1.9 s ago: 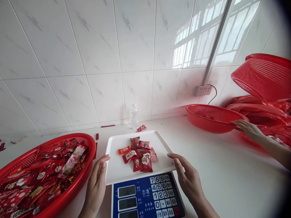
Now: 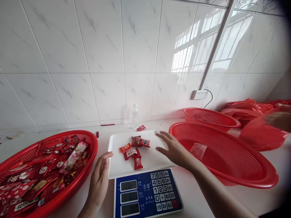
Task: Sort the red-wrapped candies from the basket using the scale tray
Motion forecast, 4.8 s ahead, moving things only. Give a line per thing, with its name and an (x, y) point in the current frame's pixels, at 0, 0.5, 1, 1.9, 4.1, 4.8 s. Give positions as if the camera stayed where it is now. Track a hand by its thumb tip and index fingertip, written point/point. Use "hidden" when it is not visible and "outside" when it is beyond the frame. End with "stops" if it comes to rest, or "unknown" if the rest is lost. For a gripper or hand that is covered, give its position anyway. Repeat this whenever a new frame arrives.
red candy with white rectangular label: (131, 153) (131, 153) (131, 153) (139, 145) hidden hidden
long pink and white snack packet: (75, 156) (75, 156) (75, 156) (75, 156) (75, 156) (79, 147)
left hand: (108, 158)/(112, 155) (107, 157)/(111, 153) (106, 158)/(111, 154) (103, 157)/(109, 154) (68, 167)/(68, 161) (82, 157)/(80, 158)
right hand: (158, 146)/(156, 134) (142, 145)/(136, 145) (173, 139)/(170, 134) (137, 146)/(140, 146) (161, 159)/(159, 156) (161, 159)/(159, 157)

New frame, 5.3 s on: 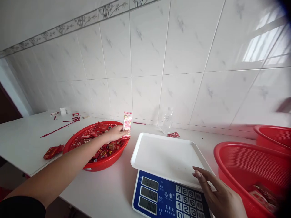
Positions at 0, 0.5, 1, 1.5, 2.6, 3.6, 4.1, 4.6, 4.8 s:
long pink and white snack packet: (127, 122) (192, 167) (185, 174) (181, 169) (182, 162) stops
red candy with round white logo: hidden (169, 163) (167, 153) hidden (165, 147) stops
red candy with round white logo: hidden hidden (181, 160) (179, 159) (159, 156) stops
orange-red candy with gold lettering: hidden hidden hidden hidden outside (167, 164) (164, 168) stops
left hand: (131, 131)/(129, 134) (177, 158)/(174, 153) (174, 160)/(169, 146) (176, 162)/(174, 156) (134, 158)/(139, 153) (132, 159)/(136, 156) (132, 159)/(136, 158) (112, 145)/(113, 145) (111, 151)/(107, 152)
right hand: (196, 174)/(193, 171) (210, 170)/(203, 168) (192, 174)/(188, 168) (193, 175)/(188, 169) outside/(226, 216) (186, 171)/(180, 161) (176, 164)/(172, 163) (190, 170)/(189, 165) (191, 170)/(187, 165)

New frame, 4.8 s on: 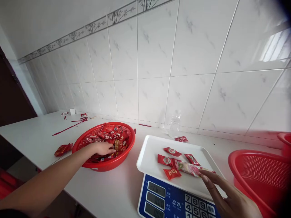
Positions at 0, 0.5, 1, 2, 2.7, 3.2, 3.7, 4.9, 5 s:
large red candy packet with gold lettering: hidden hidden hidden hidden (181, 161) (192, 165) (192, 165) (196, 166) (197, 169)
dark red candy with gold pattern: hidden hidden hidden hidden (167, 155) (168, 143) (172, 152) hidden hidden
left hand: (117, 151)/(113, 152) (116, 156)/(116, 154) (117, 152)/(116, 141) (118, 139)/(119, 130) (180, 149)/(178, 152) (174, 145)/(171, 145) (172, 151)/(170, 147) (201, 168)/(193, 153) (205, 166)/(196, 152)
right hand: (202, 177)/(197, 172) (202, 179)/(197, 173) (198, 181)/(196, 173) (198, 180)/(195, 173) (210, 172)/(202, 170) (212, 172)/(203, 170) (212, 172)/(203, 170) (208, 170)/(198, 162) (211, 170)/(200, 161)

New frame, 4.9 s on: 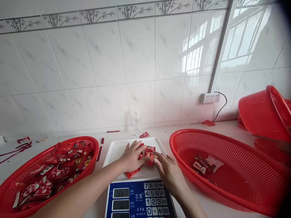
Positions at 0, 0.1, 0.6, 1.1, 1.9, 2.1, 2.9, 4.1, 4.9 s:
orange-red candy with gold lettering: (132, 173) (132, 173) (132, 173) (132, 173) (132, 173) (132, 173) (132, 172) (111, 195) (108, 191)
large red candy packet with gold lettering: (149, 157) (149, 159) (148, 157) (148, 157) (148, 159) (148, 159) hidden (138, 161) (141, 162)
left hand: (151, 157)/(148, 147) (153, 154)/(150, 145) (150, 164)/(147, 148) (147, 169)/(142, 146) (93, 168)/(99, 162) (92, 169)/(98, 163) (94, 169)/(101, 163) (107, 181)/(112, 175) (104, 176)/(109, 169)
right hand: (154, 158)/(151, 153) (155, 156)/(151, 152) (157, 155)/(154, 151) (155, 157)/(152, 153) (147, 165)/(146, 154) (149, 163)/(144, 157) (133, 173)/(128, 172) (118, 191)/(118, 183) (125, 178)/(126, 166)

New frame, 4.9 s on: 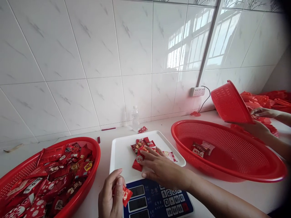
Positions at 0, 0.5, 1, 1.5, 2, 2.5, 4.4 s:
orange-red candy with gold lettering: (126, 195) (126, 195) (126, 195) (125, 195) (126, 195) (125, 195) (139, 207)
right hand: (141, 176)/(136, 164) (157, 167)/(150, 152) (157, 165)/(148, 153) (144, 148)/(143, 139) (143, 156)/(142, 140) (145, 164)/(138, 146) (154, 203)/outside

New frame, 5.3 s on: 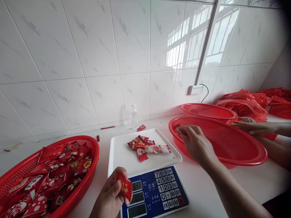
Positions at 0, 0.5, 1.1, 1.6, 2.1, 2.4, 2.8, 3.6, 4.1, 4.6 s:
orange-red candy with gold lettering: (125, 187) (125, 186) (126, 183) (129, 186) (132, 188) (133, 189) (135, 189) (140, 152) (138, 151) (138, 151)
large red candy packet with gold lettering: (179, 131) (203, 148) (203, 148) (203, 148) hidden hidden hidden hidden hidden hidden
dark red candy with gold pattern: (134, 144) (134, 144) (134, 144) (134, 144) (134, 144) (129, 144) (159, 147) hidden hidden hidden
small red candy with gold label: (140, 145) (140, 145) (139, 139) (171, 124) (193, 134) (193, 134) (193, 134) (193, 134) hidden hidden
left hand: (119, 180)/(125, 180) (120, 178)/(126, 177) (122, 178)/(127, 176) (125, 179)/(130, 177) (128, 181)/(133, 179) (130, 184)/(134, 181) (133, 185)/(136, 181) (142, 149)/(140, 148) (95, 157)/(94, 153) (85, 176)/(87, 160)
right hand: (181, 134)/(177, 130) (140, 164)/(135, 141) (139, 140)/(136, 140) (171, 124)/(169, 125) (147, 137)/(143, 131) (131, 150)/(125, 144) (158, 144)/(150, 142) (159, 151)/(153, 144) (166, 154)/(164, 151) (169, 154)/(166, 151)

